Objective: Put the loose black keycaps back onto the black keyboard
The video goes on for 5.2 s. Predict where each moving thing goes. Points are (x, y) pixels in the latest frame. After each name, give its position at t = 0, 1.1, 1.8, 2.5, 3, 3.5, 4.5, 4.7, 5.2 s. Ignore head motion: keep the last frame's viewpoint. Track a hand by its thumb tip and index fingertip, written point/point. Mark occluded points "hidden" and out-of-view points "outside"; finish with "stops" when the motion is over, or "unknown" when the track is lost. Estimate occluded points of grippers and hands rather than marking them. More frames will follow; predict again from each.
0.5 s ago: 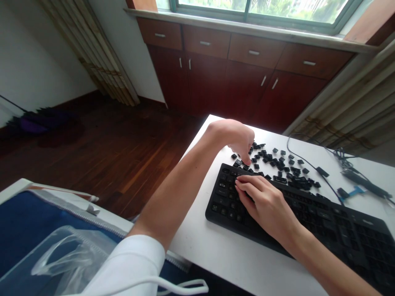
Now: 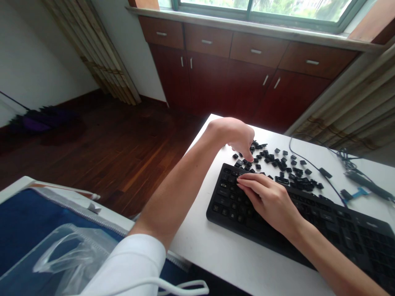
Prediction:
black keycap: (238, 181) (237, 179) (240, 180) (251, 181) (248, 182) (240, 180) (240, 176) stops
left hand: (252, 163)/(243, 154) (233, 174)/(230, 161) (246, 165)/(244, 159) (241, 177)/(237, 167) (241, 177)/(237, 168) (242, 179)/(236, 178) (241, 175)/(235, 170) (240, 174)/(234, 169) (243, 175)/(238, 172)
right hand: (245, 187)/(238, 183) (245, 188)/(236, 186) (244, 185)/(244, 169) (256, 199)/(246, 186) (249, 203)/(242, 186) (278, 211)/(267, 196) (290, 209)/(281, 195) (290, 208)/(280, 196) (288, 209)/(278, 197)

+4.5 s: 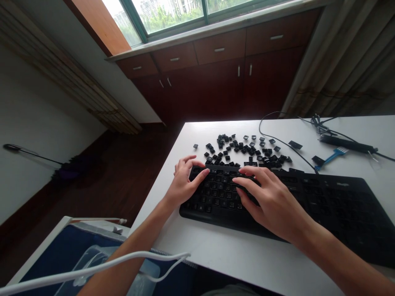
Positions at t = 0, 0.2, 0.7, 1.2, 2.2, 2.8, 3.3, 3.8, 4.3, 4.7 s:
left hand: (207, 171)/(204, 168) (206, 171)/(204, 168) (208, 171)/(207, 170) (208, 172)/(207, 170) (206, 180)/(206, 175) (205, 180)/(207, 175) (201, 172)/(203, 167) (206, 172)/(206, 161) stops
right hand: (244, 191)/(234, 181) (244, 191)/(234, 181) (243, 192)/(233, 184) (241, 194)/(232, 186) (242, 194)/(233, 187) (242, 195)/(234, 189) (241, 195)/(234, 189) (241, 197)/(233, 191) (241, 198)/(233, 192) (237, 196)/(228, 186)

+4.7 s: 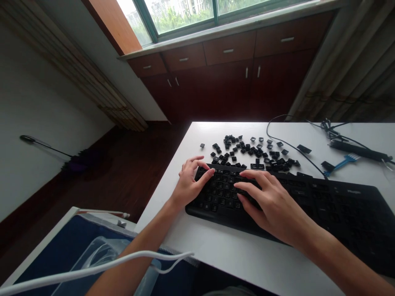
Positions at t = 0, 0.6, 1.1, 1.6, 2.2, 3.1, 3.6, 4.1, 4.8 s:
left hand: (212, 170)/(208, 169) (207, 151)/(207, 151) (210, 154)/(210, 155) (210, 155)/(211, 155) (209, 154)/(209, 155) (210, 154)/(210, 155) (209, 153)/(209, 154) (208, 170)/(212, 164) (209, 179)/(214, 161)
right hand: (244, 196)/(235, 186) (209, 182)/(208, 181) (213, 182)/(209, 179) (215, 186)/(208, 183) (216, 183)/(207, 180) (215, 187)/(208, 184) (209, 181)/(210, 183) (211, 184)/(206, 182) (205, 152)/(210, 150)

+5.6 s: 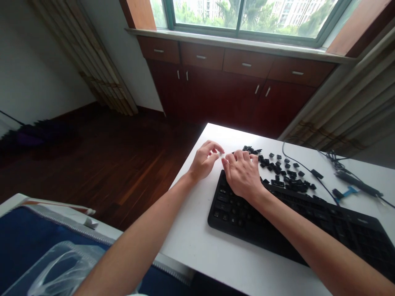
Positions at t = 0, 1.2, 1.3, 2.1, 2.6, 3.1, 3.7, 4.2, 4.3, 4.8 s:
black keycap: hidden hidden hidden hidden hidden hidden hidden (266, 172) (263, 172) (282, 158)
left hand: (217, 154)/(224, 154) (243, 176)/(233, 168) (244, 175)/(234, 168) (249, 174)/(240, 167) (240, 174)/(238, 168) (231, 169)/(230, 162) (230, 163)/(231, 163) (231, 171)/(229, 166) (230, 170)/(230, 167) (231, 167)/(233, 167)
right hand: (225, 161)/(228, 160) (263, 180)/(263, 179) (261, 178)/(263, 178) (256, 173)/(266, 172) (266, 174)/(267, 175) (266, 172)/(264, 173) (265, 169)/(261, 167) (260, 174)/(260, 174) (263, 172)/(262, 172) (286, 162)/(280, 157)

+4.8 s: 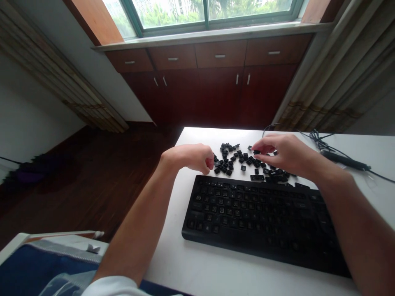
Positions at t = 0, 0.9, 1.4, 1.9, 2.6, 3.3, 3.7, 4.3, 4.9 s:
black keycap: (256, 152) (242, 165) (240, 167) (234, 170) hidden hidden hidden hidden hidden
left hand: (205, 172)/(210, 171) (208, 172)/(211, 171) (205, 175)/(210, 169) (204, 175)/(210, 169) (211, 175)/(209, 169) (217, 171)/(224, 167) (217, 172)/(225, 169) (217, 172)/(224, 169) (225, 170)/(232, 165)
right hand: (257, 156)/(253, 151) (245, 168)/(238, 167) (241, 170)/(234, 166) (236, 173)/(233, 170) (234, 173)/(235, 168) (237, 173)/(235, 170) (236, 171)/(234, 169) (236, 170)/(234, 167) (242, 165)/(240, 163)

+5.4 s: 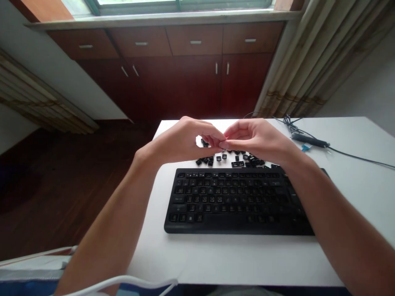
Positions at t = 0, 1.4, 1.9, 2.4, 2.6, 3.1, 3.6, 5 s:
black keycap: (223, 141) (248, 206) (249, 203) hidden hidden hidden hidden hidden
left hand: (223, 152)/(227, 147) (230, 191)/(223, 190) (232, 193)/(224, 192) (205, 159)/(196, 162) (199, 155)/(189, 158) (201, 153)/(190, 158) (193, 158)/(196, 156) (200, 165)/(203, 164)
right hand: (223, 149)/(223, 143) (247, 205)/(255, 208) (250, 203)/(253, 204) (225, 174)/(223, 171) (221, 178)/(219, 173) (218, 182)/(215, 174) (210, 163)/(210, 158) (217, 152)/(222, 147)

